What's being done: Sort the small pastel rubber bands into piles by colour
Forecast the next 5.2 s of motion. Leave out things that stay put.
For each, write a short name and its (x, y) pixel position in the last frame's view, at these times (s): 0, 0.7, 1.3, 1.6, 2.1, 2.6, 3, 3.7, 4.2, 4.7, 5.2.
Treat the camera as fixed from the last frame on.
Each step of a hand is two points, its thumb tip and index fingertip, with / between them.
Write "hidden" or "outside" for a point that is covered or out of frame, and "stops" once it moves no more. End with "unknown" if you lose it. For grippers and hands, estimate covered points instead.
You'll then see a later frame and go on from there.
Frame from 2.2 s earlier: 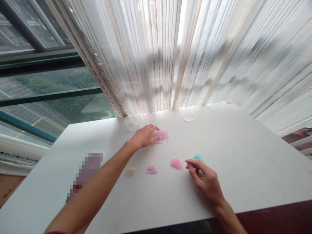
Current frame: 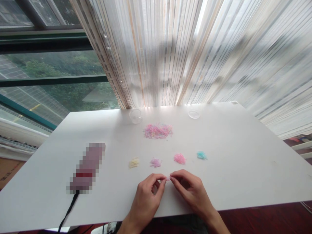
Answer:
pink rubber band: (168, 178) (169, 180) (169, 180) (169, 183) (171, 182) (171, 180) (171, 180) (176, 178) (182, 160) hidden hidden
left hand: (165, 180)/(167, 180) (157, 186)/(162, 184) (164, 184)/(168, 184) (164, 184)/(168, 184) (166, 185)/(171, 186) (166, 180)/(167, 184) (166, 181)/(168, 184) (168, 182)/(169, 180) (155, 183)/(156, 180) (156, 184)/(160, 183) (161, 188)/(163, 183)
right hand: (172, 179)/(170, 179) (173, 180)/(168, 181) (173, 182)/(170, 183) (175, 183)/(171, 185) (175, 182)/(172, 185) (174, 180)/(172, 184) (175, 181)/(172, 182) (179, 179)/(177, 180) (183, 161)/(182, 161) (178, 180)/(175, 177) (174, 181)/(174, 187)

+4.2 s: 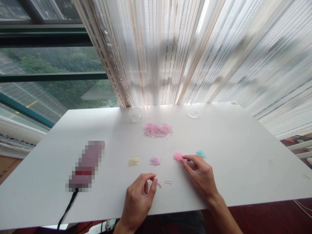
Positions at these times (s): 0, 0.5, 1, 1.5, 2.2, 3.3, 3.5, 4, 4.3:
pink rubber band: (168, 182) (168, 182) (173, 181) (168, 188) (173, 183) (171, 175) (178, 167) (182, 159) hidden
left hand: (154, 181)/(155, 178) (156, 182)/(159, 181) (160, 186)/(162, 181) (165, 190)/(168, 191) (162, 188)/(164, 188) (150, 182)/(155, 175) (153, 183)/(156, 177) stops
right hand: (182, 160)/(182, 159) (177, 178)/(174, 175) (174, 179)/(173, 185) (169, 186)/(168, 192) (176, 180)/(173, 180) (175, 177)/(170, 176) (181, 170)/(178, 168) (183, 160)/(182, 160) (184, 159)/(183, 162)

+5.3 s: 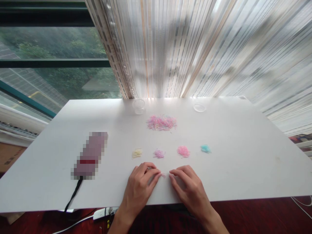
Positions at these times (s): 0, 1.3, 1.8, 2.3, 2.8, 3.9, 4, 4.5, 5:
pink rubber band: (163, 175) (187, 155) hidden hidden hidden hidden hidden hidden hidden
yellow rubber band: hidden (159, 171) (158, 170) (162, 176) (161, 176) (135, 154) hidden hidden hidden
left hand: (159, 173)/(160, 173) (156, 173)/(158, 171) (155, 173)/(157, 170) (160, 181)/(159, 176) (157, 177)/(157, 176) (132, 153)/(130, 151) (130, 155)/(128, 151) (156, 178)/(160, 178) (155, 177)/(161, 174)
right hand: (173, 175)/(169, 174) (189, 157)/(188, 157) (188, 152)/(188, 152) (164, 177)/(161, 177) (165, 177)/(163, 181) (167, 178)/(164, 176) (167, 177)/(166, 177) stops

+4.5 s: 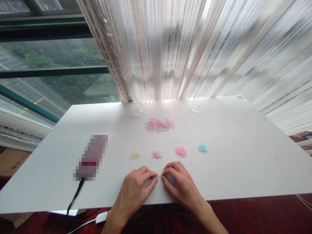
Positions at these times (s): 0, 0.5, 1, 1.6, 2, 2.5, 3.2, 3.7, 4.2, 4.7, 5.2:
yellow rubber band: (159, 176) (160, 174) (160, 175) (162, 176) (159, 170) (150, 167) (133, 155) hidden hidden hidden hidden
purple rubber band: (160, 176) (161, 175) (162, 176) (163, 176) (164, 175) (165, 173) (166, 171) (164, 168) (164, 170) (164, 169) (154, 156)
left hand: (155, 178)/(158, 178) (154, 177)/(159, 174) (155, 174)/(158, 178) (158, 178)/(161, 177) (158, 173)/(157, 172) (150, 167)/(150, 167) (130, 155)/(130, 155) (148, 167)/(149, 162) (162, 174)/(164, 175) (161, 173)/(163, 172) (152, 159)/(153, 158)
right hand: (165, 177)/(163, 178) (166, 176)/(164, 179) (164, 177)/(161, 178) (166, 177)/(163, 179) (168, 176)/(164, 177) (168, 174)/(165, 176) (170, 173)/(167, 175) (170, 172)/(167, 173) (169, 173)/(166, 175) (170, 171)/(168, 173) (172, 169)/(168, 170)

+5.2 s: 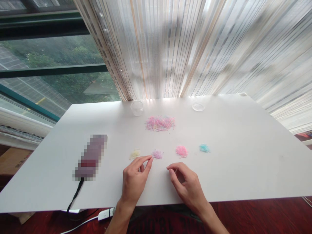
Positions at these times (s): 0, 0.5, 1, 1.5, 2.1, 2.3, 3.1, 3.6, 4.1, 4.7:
left hand: (151, 159)/(153, 159) (151, 157)/(152, 156) (152, 158)/(152, 155) (153, 129)/(155, 121) (162, 120)/(166, 121) (162, 118)/(164, 119) (157, 123)/(160, 121) (157, 118)/(157, 119) (155, 116)/(158, 116) (157, 121)/(160, 121)
right hand: (172, 170)/(168, 171) (172, 171)/(168, 173) (172, 171)/(168, 173) (172, 172)/(171, 176) stops

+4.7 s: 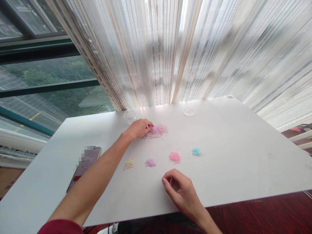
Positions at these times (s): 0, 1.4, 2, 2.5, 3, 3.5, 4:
small bunch of pastel rubber bands: hidden hidden (151, 127) (157, 154) (160, 184) (163, 184) (163, 184)
left hand: (150, 128)/(153, 128) (151, 123)/(151, 126) (150, 126)/(152, 127) (155, 154)/(158, 153) (156, 186)/(161, 186) (156, 186)/(159, 188) (157, 186)/(159, 190)
right hand: (165, 178)/(165, 185) (164, 178)/(164, 184) (165, 179)/(164, 185) (168, 176)/(167, 171) (166, 184)/(161, 186) (173, 184)/(168, 186) (168, 191)/(166, 184)

